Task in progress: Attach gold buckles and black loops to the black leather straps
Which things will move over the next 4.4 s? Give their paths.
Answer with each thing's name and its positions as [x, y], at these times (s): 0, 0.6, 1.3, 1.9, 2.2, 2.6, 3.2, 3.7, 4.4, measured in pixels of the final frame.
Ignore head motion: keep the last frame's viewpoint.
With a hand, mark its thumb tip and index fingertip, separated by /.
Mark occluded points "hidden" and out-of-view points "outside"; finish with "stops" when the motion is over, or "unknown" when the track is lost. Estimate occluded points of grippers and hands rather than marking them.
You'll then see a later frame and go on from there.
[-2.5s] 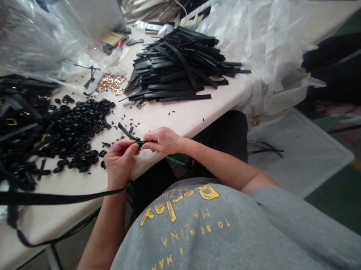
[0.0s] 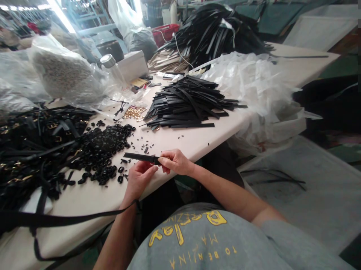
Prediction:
black leather strap with buckle and loop: [147, 158] [137, 167] [137, 164] [136, 162] [136, 166] [136, 160] stops
left hand: [157, 166]/[154, 161] [150, 165]/[149, 160] [146, 160]/[148, 161] [150, 161]/[149, 159] [152, 162]/[152, 160] [145, 157]/[146, 157] [150, 159]/[148, 157] [146, 158]/[147, 157] [148, 159]/[150, 159]
right hand: [158, 160]/[162, 167] [154, 163]/[152, 164] [155, 163]/[153, 163] [155, 162]/[155, 164] [155, 161]/[155, 164] [151, 166]/[151, 155] [151, 165]/[151, 160] [154, 160]/[156, 161] [154, 162]/[160, 164]

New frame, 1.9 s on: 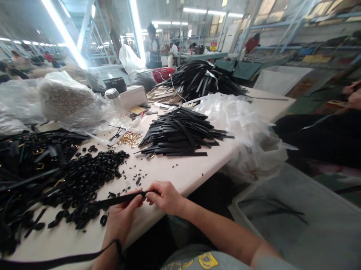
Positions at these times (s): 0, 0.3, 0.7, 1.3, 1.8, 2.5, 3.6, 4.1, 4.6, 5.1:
black leather strap: [186, 154] [186, 154] [186, 154] [186, 154] [186, 154] [186, 154] [186, 154] [186, 154] [187, 155] [158, 183]
left hand: [141, 197]/[140, 193] [143, 197]/[143, 194] [136, 192]/[137, 190] [141, 194]/[139, 191] [137, 193]/[138, 190] [139, 194]/[141, 194] [128, 194]/[129, 193] unknown
right hand: [146, 197]/[146, 199] [146, 196]/[145, 199] [141, 202]/[142, 189] [142, 201]/[142, 194] [145, 194]/[147, 196] [145, 198]/[151, 200] [143, 192]/[143, 189] [142, 195]/[141, 193] [181, 156]/[181, 155] [165, 179]/[164, 181]

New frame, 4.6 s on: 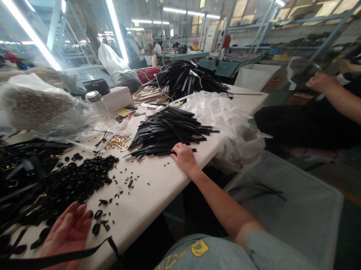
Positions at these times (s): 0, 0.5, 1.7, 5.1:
black leather strap: [178, 151] [151, 181] [150, 206] [134, 208]
right hand: [172, 154]/[172, 152] [157, 177]/[157, 180] [145, 206]/[148, 209] [141, 207]/[152, 204]

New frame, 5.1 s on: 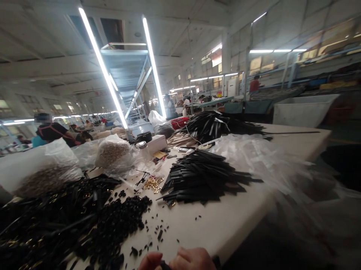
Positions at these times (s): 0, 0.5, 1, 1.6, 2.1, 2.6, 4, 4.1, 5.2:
black leather strap: [165, 265] outside outside outside outside [181, 241] [179, 248] stops

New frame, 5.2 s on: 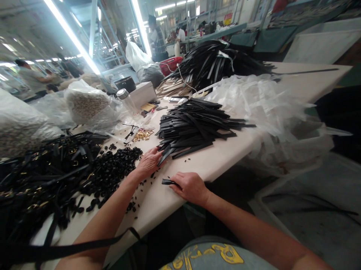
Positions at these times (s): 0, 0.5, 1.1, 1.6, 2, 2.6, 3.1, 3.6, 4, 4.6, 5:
black leather strap: [170, 182] [169, 184] [170, 183] [171, 182] [175, 182] [172, 173] [157, 165] [154, 164] [157, 167] [159, 169] [159, 168]
pile of gold buckles: [143, 135] [143, 135] [144, 134] [147, 170] [146, 162] stops
left hand: [164, 161]/[166, 152] [152, 165]/[156, 166] [153, 135]/[150, 132] [156, 161]/[160, 157] [153, 168]/[154, 170] [144, 163]/[142, 157] [145, 165]/[142, 160] [147, 166]/[143, 165] [142, 163]/[142, 166] [143, 162]/[143, 165] [145, 163]/[146, 165]
right hand: [170, 186]/[173, 184] [170, 187]/[173, 185] [171, 185]/[173, 184] [171, 184]/[173, 182] [170, 184]/[172, 181] [168, 175]/[169, 176] [153, 166]/[156, 170] [152, 164]/[157, 170] [153, 168]/[155, 171] stops

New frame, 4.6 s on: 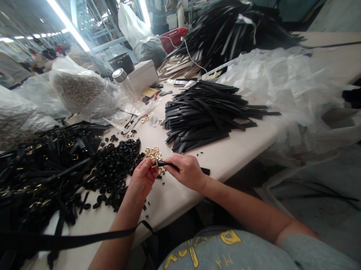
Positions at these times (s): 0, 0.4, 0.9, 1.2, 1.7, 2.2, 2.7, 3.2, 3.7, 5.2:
black leather strap: [170, 165] [171, 165] [171, 163] [162, 170] [162, 173] [177, 161] [170, 168] stops
gold buckle: [155, 163] [156, 164] [165, 161] [167, 165] [168, 167] [155, 162] [154, 165] [160, 165] [161, 166] [166, 167]
left hand: [151, 158]/[151, 161] [155, 159]/[155, 161] [162, 168]/[160, 160] [168, 173]/[169, 166] [165, 179]/[167, 171] [155, 170]/[151, 162] [153, 167]/[150, 160] [162, 171]/[156, 163] [161, 170]/[157, 166] [165, 175]/[162, 167]
right hand: [165, 166]/[165, 166] [165, 167]/[164, 166] [165, 166]/[167, 168] [166, 171]/[171, 173] [167, 175]/[171, 176] [172, 164]/[173, 164] [165, 170]/[166, 168] [164, 170]/[166, 168] [164, 170]/[165, 168] [169, 172]/[169, 172]

